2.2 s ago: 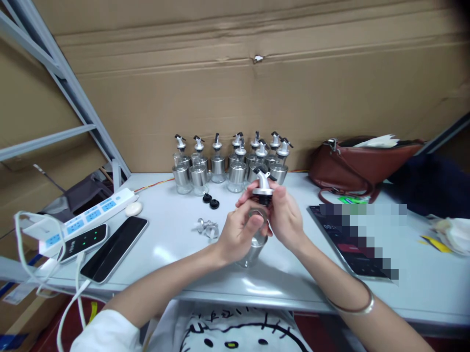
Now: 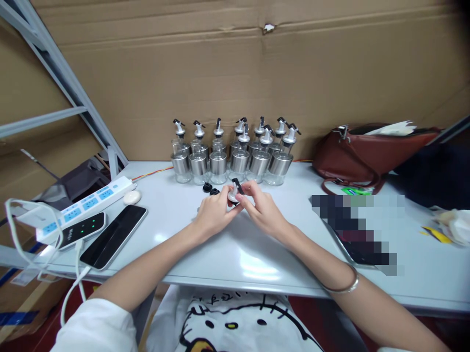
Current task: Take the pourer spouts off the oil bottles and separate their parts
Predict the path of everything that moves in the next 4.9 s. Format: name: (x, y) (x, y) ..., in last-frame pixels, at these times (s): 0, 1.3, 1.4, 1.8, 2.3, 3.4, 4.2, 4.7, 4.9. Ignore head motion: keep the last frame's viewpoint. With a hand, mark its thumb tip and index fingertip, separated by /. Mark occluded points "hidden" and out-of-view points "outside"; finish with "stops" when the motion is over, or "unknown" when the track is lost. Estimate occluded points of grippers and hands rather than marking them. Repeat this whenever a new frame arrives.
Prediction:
silver pourer spout body: (233, 196) (237, 218) (237, 218) (245, 228) (238, 216) (236, 212) (234, 209) (236, 218) (237, 220)
black spout lever: (237, 185) (242, 211) (242, 211) (250, 211) (239, 211) hidden hidden (235, 204) (243, 199)
black rubber spout stopper: (231, 202) hidden hidden hidden hidden (235, 221) (234, 219) (233, 227) (233, 229)
left hand: (242, 204)/(234, 190) (262, 237)/(245, 230) (261, 234)/(243, 232) (256, 235)/(249, 234) (259, 227)/(239, 236) (239, 191)/(244, 223) (236, 196)/(241, 219) (239, 210)/(241, 231) (240, 211)/(241, 233)
right hand: (236, 196)/(240, 195) (232, 227)/(244, 212) (234, 227)/(246, 213) (245, 206)/(251, 216) (237, 198)/(236, 206) (236, 199)/(237, 199) (238, 203)/(239, 196) (238, 205)/(230, 204) (238, 206)/(233, 210)

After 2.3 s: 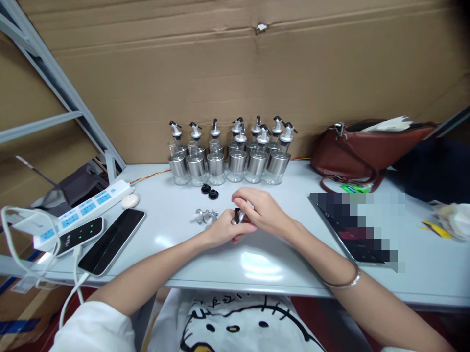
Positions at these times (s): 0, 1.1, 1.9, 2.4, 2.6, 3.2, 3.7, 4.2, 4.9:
silver pourer spout body: (237, 217) (235, 213) (233, 210) (235, 220) (236, 221) (229, 206) (229, 206) (229, 206) (233, 210)
black spout lever: (237, 212) hidden hidden (234, 205) (241, 199) (259, 187) (264, 199) (259, 197) hidden
left hand: (258, 228)/(239, 238) (237, 192)/(243, 224) (235, 197)/(240, 220) (238, 211)/(240, 232) (239, 212)/(240, 234) (226, 192)/(237, 215) (227, 191)/(237, 215) (228, 191)/(238, 215) (232, 196)/(241, 219)
right hand: (235, 199)/(234, 207) (234, 200)/(235, 200) (236, 204)/(237, 197) (236, 206)/(229, 205) (236, 207)/(232, 211) (268, 190)/(263, 191) (267, 203)/(262, 202) (263, 200)/(258, 199) (256, 198)/(252, 200)

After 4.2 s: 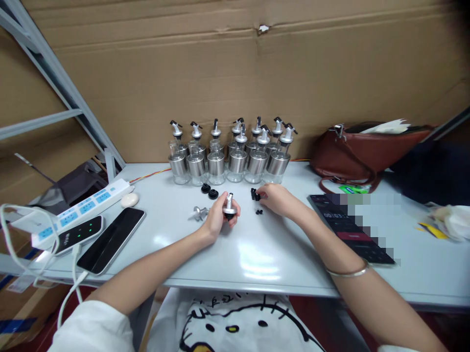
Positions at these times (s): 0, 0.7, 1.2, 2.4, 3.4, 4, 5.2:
silver pourer spout body: (229, 205) (232, 209) (232, 212) (243, 215) (243, 215) (241, 213) (237, 199)
black rubber spout stopper: (228, 215) (232, 219) (230, 221) hidden (244, 225) (241, 223) hidden
left hand: (228, 191)/(237, 215) (232, 195)/(240, 219) (233, 201)/(239, 221) (255, 217)/(251, 222) (246, 197)/(246, 211) (244, 196)/(246, 214) (239, 201)/(235, 205)
right hand: (262, 200)/(257, 199) (256, 198)/(252, 200) (240, 191)/(244, 200) (238, 197)/(256, 211) (237, 192)/(249, 212) (237, 192)/(247, 212) (238, 190)/(246, 205)

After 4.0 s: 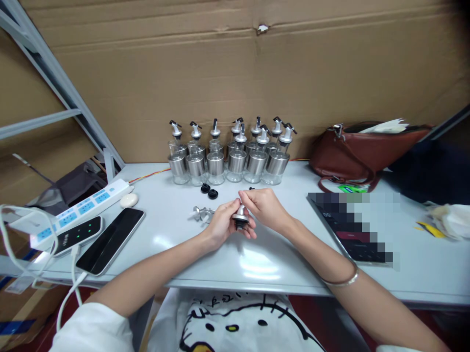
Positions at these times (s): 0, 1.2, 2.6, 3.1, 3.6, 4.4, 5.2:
silver pourer spout body: (241, 213) (237, 199) (235, 205) (234, 205) (241, 209) (239, 192) (238, 202)
small black spout cap: hidden hidden (255, 199) (263, 210) hidden hidden hidden
black rubber spout stopper: (241, 223) hidden (234, 213) (233, 213) (233, 204) (232, 190) (231, 201)
left hand: (243, 196)/(246, 214) (239, 201)/(235, 205) (240, 195)/(238, 204) (239, 195)/(238, 204) (250, 204)/(243, 205) (231, 196)/(238, 188) (233, 207)/(233, 204)
right hand: (237, 192)/(247, 212) (238, 190)/(246, 205) (253, 200)/(259, 199) (269, 215)/(263, 214) (239, 195)/(250, 207) (237, 195)/(244, 203) (240, 199)/(252, 215)

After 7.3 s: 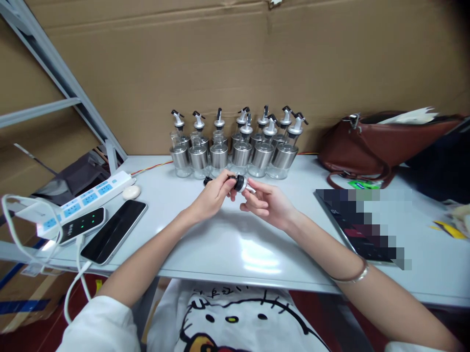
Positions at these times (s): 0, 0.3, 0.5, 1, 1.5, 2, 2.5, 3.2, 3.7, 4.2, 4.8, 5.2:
silver pourer spout body: (245, 186) (246, 186) (247, 183) (247, 174) (234, 191) (222, 211) stops
black rubber spout stopper: (238, 183) (237, 182) (234, 179) (210, 170) (205, 185) stops
glass oil bottle with steel sleeve: (241, 156) (241, 156) (241, 156) (241, 156) (241, 156) (241, 156) (241, 156) (241, 156) (238, 156) (246, 190) (251, 230) (250, 225)
silver pourer spout with black lever: (247, 127) (247, 127) (247, 127) (247, 127) (247, 127) (247, 127) (247, 127) (247, 127) (246, 126) (284, 140) (246, 172) (243, 167)
left hand: (235, 179)/(237, 185) (234, 185)/(237, 179) (228, 182)/(236, 176) (207, 173)/(213, 166) (203, 187)/(207, 185) (211, 190)/(214, 187) (224, 192)/(215, 197) (284, 286)/(290, 258) (271, 260)/(286, 249) (257, 240)/(266, 213) (254, 265)/(273, 246) (263, 249)/(269, 239)
right hand: (244, 178)/(248, 198) (242, 178)/(250, 199) (245, 177)/(254, 197) (248, 174)/(241, 179) (235, 192)/(242, 193) (228, 223)/(221, 221) (228, 221)/(222, 221) (251, 141)/(253, 126) (239, 126)/(241, 121) (277, 147)/(269, 143) (252, 172)/(235, 171) (243, 172)/(237, 176)

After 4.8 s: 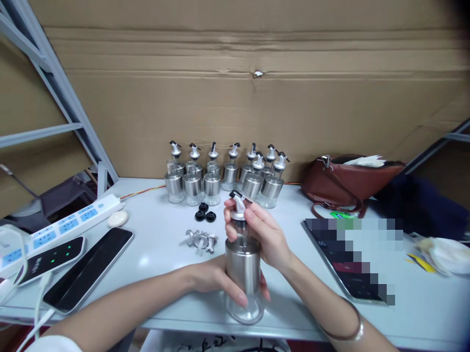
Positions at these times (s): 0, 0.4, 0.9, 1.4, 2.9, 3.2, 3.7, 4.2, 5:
glass oil bottle with steel sleeve: (244, 268) (242, 261) (246, 267) (243, 289) (242, 272) (242, 264) (242, 263) (249, 212) (231, 189)
silver pourer spout with black lever: (239, 208) (236, 201) (239, 207) (221, 218) (229, 205) (237, 193) (247, 183) (277, 162) (239, 184)
left hand: (247, 310)/(265, 285) (256, 289)/(262, 278) (267, 300)/(264, 279) (233, 338)/(266, 300) (244, 311)/(261, 280) (249, 305)/(261, 273) (248, 295)/(262, 272) (257, 272)/(257, 249) (257, 266)/(255, 254)
right hand: (244, 209)/(228, 205) (236, 206)/(230, 209) (218, 217)/(227, 220) (226, 234)/(228, 235) (230, 204)/(225, 220) (218, 192)/(222, 196) (227, 187)/(232, 194) (251, 164)/(261, 168) (226, 192)/(233, 183)

